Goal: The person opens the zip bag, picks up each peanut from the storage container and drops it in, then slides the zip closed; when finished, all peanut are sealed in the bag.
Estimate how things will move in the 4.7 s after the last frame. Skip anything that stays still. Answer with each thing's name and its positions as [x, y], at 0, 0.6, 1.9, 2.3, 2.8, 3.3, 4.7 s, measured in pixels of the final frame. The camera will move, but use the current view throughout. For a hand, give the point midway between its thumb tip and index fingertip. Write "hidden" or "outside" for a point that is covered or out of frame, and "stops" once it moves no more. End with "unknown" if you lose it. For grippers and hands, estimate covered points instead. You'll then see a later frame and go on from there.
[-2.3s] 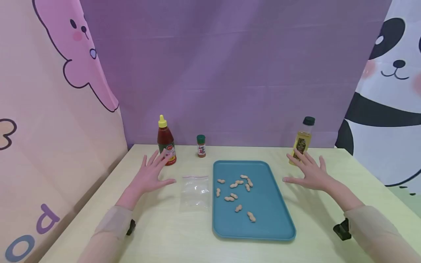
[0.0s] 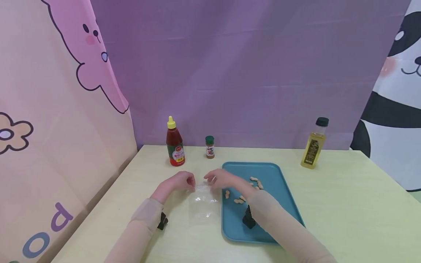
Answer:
clear plastic zip bag: [205, 202] [198, 192] [210, 174] [212, 169] [212, 177] [210, 181] [206, 178]
left hand: [204, 185] [208, 168] [217, 166] [213, 166] [215, 167] [211, 165] [219, 172]
right hand: [215, 182] [217, 175] [220, 168] [228, 166] [226, 173] [227, 168] [223, 171]

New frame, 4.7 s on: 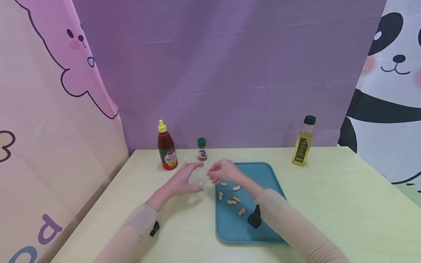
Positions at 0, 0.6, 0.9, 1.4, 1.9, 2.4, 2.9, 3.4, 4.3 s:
peanut in shell: hidden hidden [253, 185] [253, 185] [252, 185] [256, 190] [258, 191] [259, 193] [237, 175]
right hand: [216, 173] [220, 173] [229, 170] [256, 174] [259, 181] [265, 190] [265, 188] [267, 191] [246, 174]

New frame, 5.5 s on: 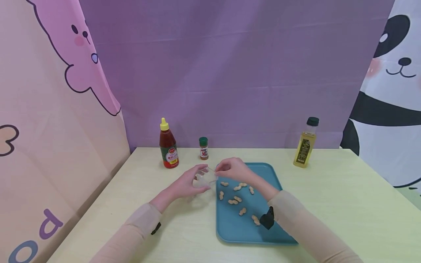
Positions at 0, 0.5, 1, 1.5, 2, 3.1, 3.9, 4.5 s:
peanut in shell: [248, 179] [248, 179] [248, 179] [248, 179] [247, 181] [239, 170] [214, 174] hidden
right hand: [223, 171] [236, 164] [253, 167] [254, 174] [253, 179] [245, 170] [223, 174] [220, 174]

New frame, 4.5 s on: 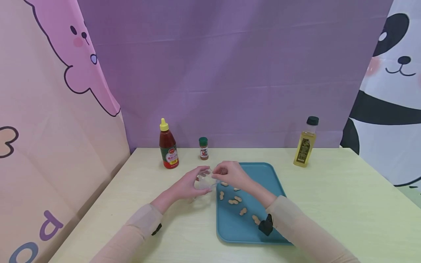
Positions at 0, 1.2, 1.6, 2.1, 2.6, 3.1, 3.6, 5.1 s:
peanut in shell: [252, 190] [252, 190] [252, 190] [250, 192] [247, 193] [247, 194] [238, 180] hidden
right hand: [220, 174] [252, 178] [257, 182] [254, 188] [254, 192] [254, 193] [245, 180] [228, 175]

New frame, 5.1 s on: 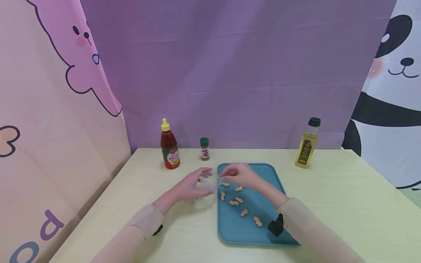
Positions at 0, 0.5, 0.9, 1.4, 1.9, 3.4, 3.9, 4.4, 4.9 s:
peanut in shell: [244, 186] [244, 186] [244, 186] [244, 184] [245, 185] [220, 177] hidden hidden hidden
right hand: [229, 175] [242, 176] [247, 178] [251, 183] [253, 185] [229, 176] [226, 177] [232, 174] [243, 176]

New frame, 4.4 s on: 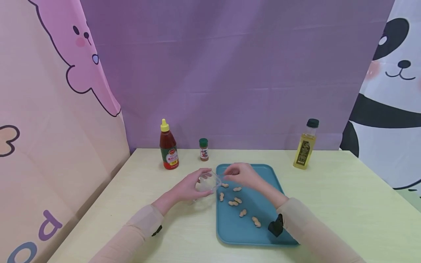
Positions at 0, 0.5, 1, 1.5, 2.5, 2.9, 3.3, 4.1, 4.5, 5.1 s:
peanut in shell: [237, 189] [237, 189] [236, 189] [237, 190] [238, 178] [227, 175] [217, 177] hidden hidden hidden
right hand: [231, 175] [242, 177] [243, 186] [244, 189] [246, 177] [235, 175] [226, 177] [227, 175] [230, 173] [231, 178]

